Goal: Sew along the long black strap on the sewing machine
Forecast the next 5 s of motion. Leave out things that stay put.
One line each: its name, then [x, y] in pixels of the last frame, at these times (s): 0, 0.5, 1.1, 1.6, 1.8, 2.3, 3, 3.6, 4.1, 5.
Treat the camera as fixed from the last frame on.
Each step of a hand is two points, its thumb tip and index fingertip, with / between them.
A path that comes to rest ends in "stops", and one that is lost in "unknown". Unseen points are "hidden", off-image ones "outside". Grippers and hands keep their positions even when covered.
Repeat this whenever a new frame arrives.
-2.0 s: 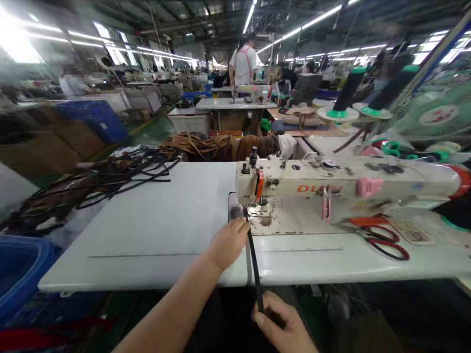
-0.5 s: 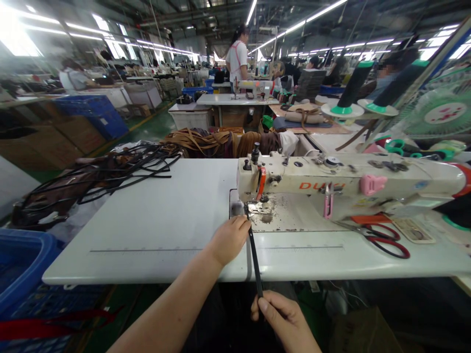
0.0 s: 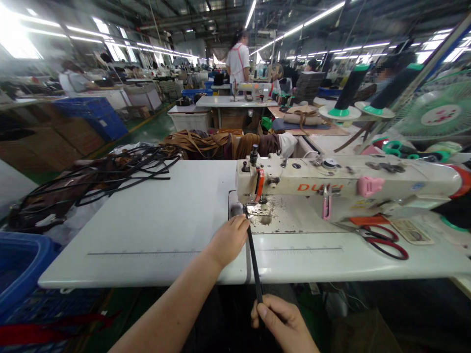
right hand: [257, 302]/[255, 326] [256, 301]/[248, 301] [252, 268]/[248, 289] [254, 306]/[251, 333] [253, 308]/[251, 338] [254, 310]/[255, 336] [257, 300]/[250, 314] [257, 301]/[255, 327] [257, 304]/[256, 331] [253, 297]/[252, 305]

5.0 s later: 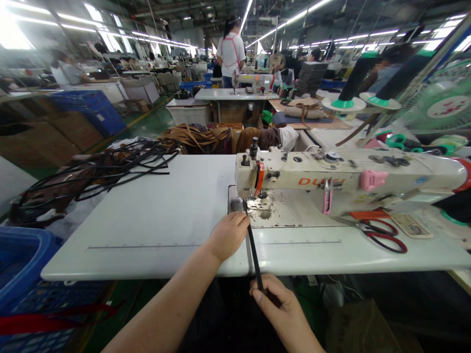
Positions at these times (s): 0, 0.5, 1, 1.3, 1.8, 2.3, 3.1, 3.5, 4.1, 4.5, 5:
right hand: [253, 289]/[252, 297] [257, 286]/[253, 303] [256, 291]/[254, 314] [255, 291]/[254, 315] [255, 295]/[257, 318] [254, 290]/[255, 297] [263, 293]/[262, 309] unknown

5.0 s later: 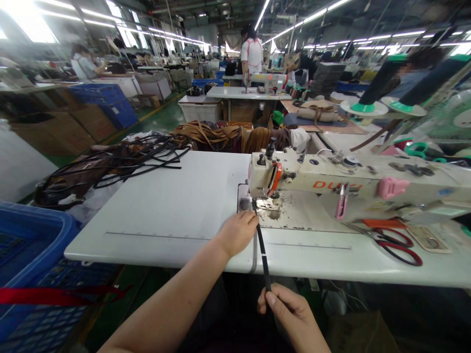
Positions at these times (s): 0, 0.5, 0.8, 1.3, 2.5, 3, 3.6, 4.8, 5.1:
right hand: [265, 291]/[261, 310] [266, 298]/[263, 324] [265, 298]/[262, 323] [263, 299]/[262, 323] [266, 291]/[261, 312] [264, 294]/[261, 316] [263, 294]/[262, 318] [265, 291]/[260, 312] [264, 293]/[260, 316]

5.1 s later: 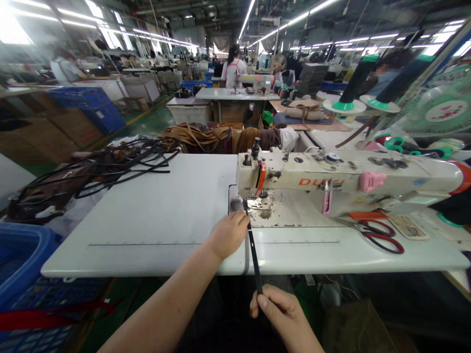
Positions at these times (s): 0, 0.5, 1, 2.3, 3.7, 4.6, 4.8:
right hand: [256, 293]/[253, 317] [256, 294]/[253, 318] [255, 295]/[254, 318] [255, 289]/[250, 313] [256, 289]/[247, 291] [256, 294]/[253, 315] [255, 293]/[253, 315]

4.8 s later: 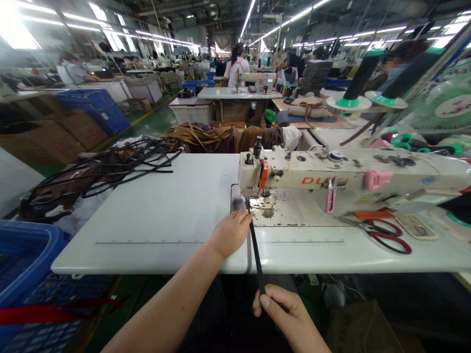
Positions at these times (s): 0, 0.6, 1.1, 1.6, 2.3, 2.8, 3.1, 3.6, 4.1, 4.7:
right hand: [258, 292]/[256, 314] [258, 294]/[255, 316] [256, 289]/[249, 294] [261, 294]/[256, 319] [258, 300]/[255, 328] [258, 300]/[256, 328] [256, 300]/[257, 316] [258, 286]/[251, 296] [258, 291]/[254, 313] [258, 289]/[255, 306]

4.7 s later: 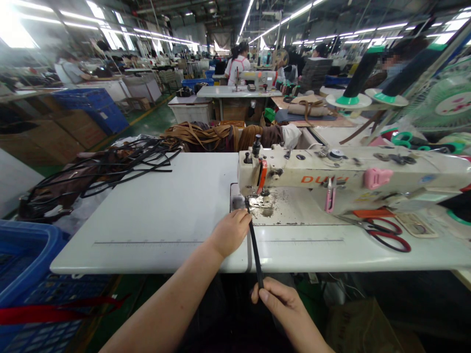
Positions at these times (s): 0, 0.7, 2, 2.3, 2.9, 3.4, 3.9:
right hand: [257, 288]/[254, 304] [258, 302]/[254, 320] [259, 295]/[257, 318] [258, 296]/[256, 321] [256, 298]/[256, 314] [257, 282]/[250, 286] [259, 287]/[256, 308]

